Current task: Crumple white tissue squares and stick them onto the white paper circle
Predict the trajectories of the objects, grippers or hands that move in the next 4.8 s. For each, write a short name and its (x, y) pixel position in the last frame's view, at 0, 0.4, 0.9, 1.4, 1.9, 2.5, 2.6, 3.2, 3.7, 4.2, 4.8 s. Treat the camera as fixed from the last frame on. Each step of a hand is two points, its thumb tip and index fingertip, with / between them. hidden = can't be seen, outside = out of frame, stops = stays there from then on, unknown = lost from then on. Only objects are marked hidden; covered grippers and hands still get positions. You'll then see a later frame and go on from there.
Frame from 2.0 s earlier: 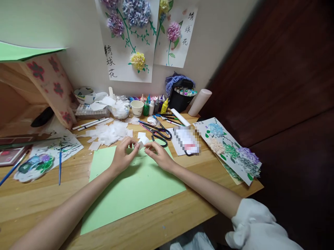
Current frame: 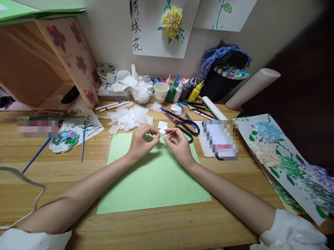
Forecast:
left hand: (160, 135)/(159, 136) (155, 130)/(155, 131) (162, 138)/(163, 137) (162, 136)/(162, 139) stops
right hand: (164, 138)/(165, 131) (164, 136)/(164, 139) stops

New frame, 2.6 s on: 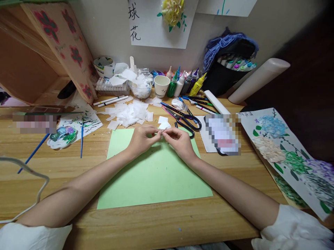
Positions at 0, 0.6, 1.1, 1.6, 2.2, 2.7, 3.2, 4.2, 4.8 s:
left hand: (162, 133)/(164, 136) (163, 133)/(164, 136) (163, 134)/(165, 135) (162, 133)/(165, 135) (162, 134)/(165, 135) (163, 134)/(165, 135) (164, 135)/(162, 134) (161, 132)/(158, 134) (162, 131)/(159, 134)
right hand: (163, 134)/(162, 135) (163, 133)/(163, 135) (163, 132)/(163, 134) (163, 133)/(163, 134) (164, 133)/(163, 134) (164, 133)/(164, 134) (165, 132)/(165, 134) (164, 132)/(165, 140) (162, 133)/(164, 141)

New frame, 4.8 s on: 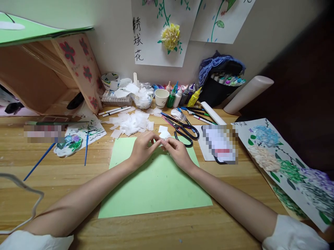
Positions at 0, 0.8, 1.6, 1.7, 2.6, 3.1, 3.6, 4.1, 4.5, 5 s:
white tissue square: (161, 141) (160, 133) hidden hidden hidden hidden hidden hidden hidden hidden
white tissue square: (165, 135) (165, 135) (165, 135) (165, 135) (165, 135) (163, 138) (164, 140) (165, 140) (173, 133) (155, 149)
left hand: (163, 140)/(159, 142) (154, 129)/(152, 133) (131, 124)/(130, 117) (133, 126)/(133, 119) (155, 140)/(158, 141) (162, 144)/(162, 146) (162, 145)/(162, 146) (160, 142)/(159, 145) (160, 143)/(157, 147) (142, 124)/(141, 126)
right hand: (163, 142)/(164, 150) (166, 139)/(167, 147) (146, 89)/(148, 92) (141, 91)/(144, 92) (169, 136)/(168, 139) (168, 141)/(169, 145) (168, 141)/(170, 146) (172, 138)/(173, 140) (176, 134)/(176, 135) (160, 151)/(159, 148)

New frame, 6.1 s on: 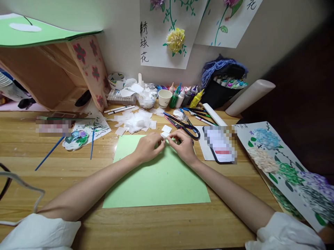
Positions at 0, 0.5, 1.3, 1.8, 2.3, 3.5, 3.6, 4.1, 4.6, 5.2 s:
white tissue square: (166, 139) (165, 139) (163, 134) (161, 135) (160, 135) (168, 132) (168, 131) (158, 113) hidden hidden
left hand: (164, 142)/(163, 144) (164, 139)/(163, 142) (157, 136)/(154, 143) (156, 138)/(153, 144) (160, 134)/(158, 141) (147, 127)/(148, 133) (141, 123)/(144, 127) (146, 126)/(148, 141) (158, 134)/(153, 147) (161, 136)/(155, 147)
right hand: (169, 138)/(168, 139) (168, 140)/(166, 139) (178, 133)/(177, 134) (154, 119)/(154, 120) (164, 140)/(158, 132) (175, 130)/(172, 132) (173, 128)/(170, 130) (162, 120)/(158, 115) (169, 137)/(167, 139) (169, 133)/(167, 133)

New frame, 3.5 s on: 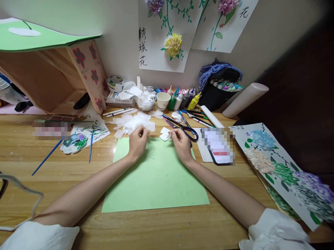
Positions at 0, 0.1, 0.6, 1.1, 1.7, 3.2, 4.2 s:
white tissue square: (167, 135) (167, 133) (157, 115) hidden hidden hidden hidden
left hand: (146, 130)/(147, 136) (140, 126)/(144, 130) (145, 129)/(147, 144) (157, 136)/(152, 149) (160, 139)/(154, 149) (159, 137)/(154, 149) (158, 138)/(158, 143)
right hand: (174, 132)/(171, 135) (172, 131)/(168, 132) (161, 122)/(157, 118) (168, 139)/(166, 141) (168, 135)/(166, 136) stops

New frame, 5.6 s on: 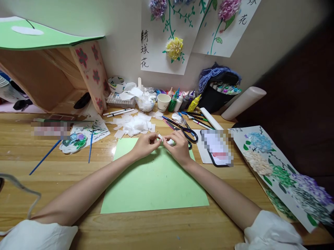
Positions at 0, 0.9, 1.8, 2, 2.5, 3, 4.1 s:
white tissue square: (161, 138) (161, 138) (164, 138) (162, 146) stops

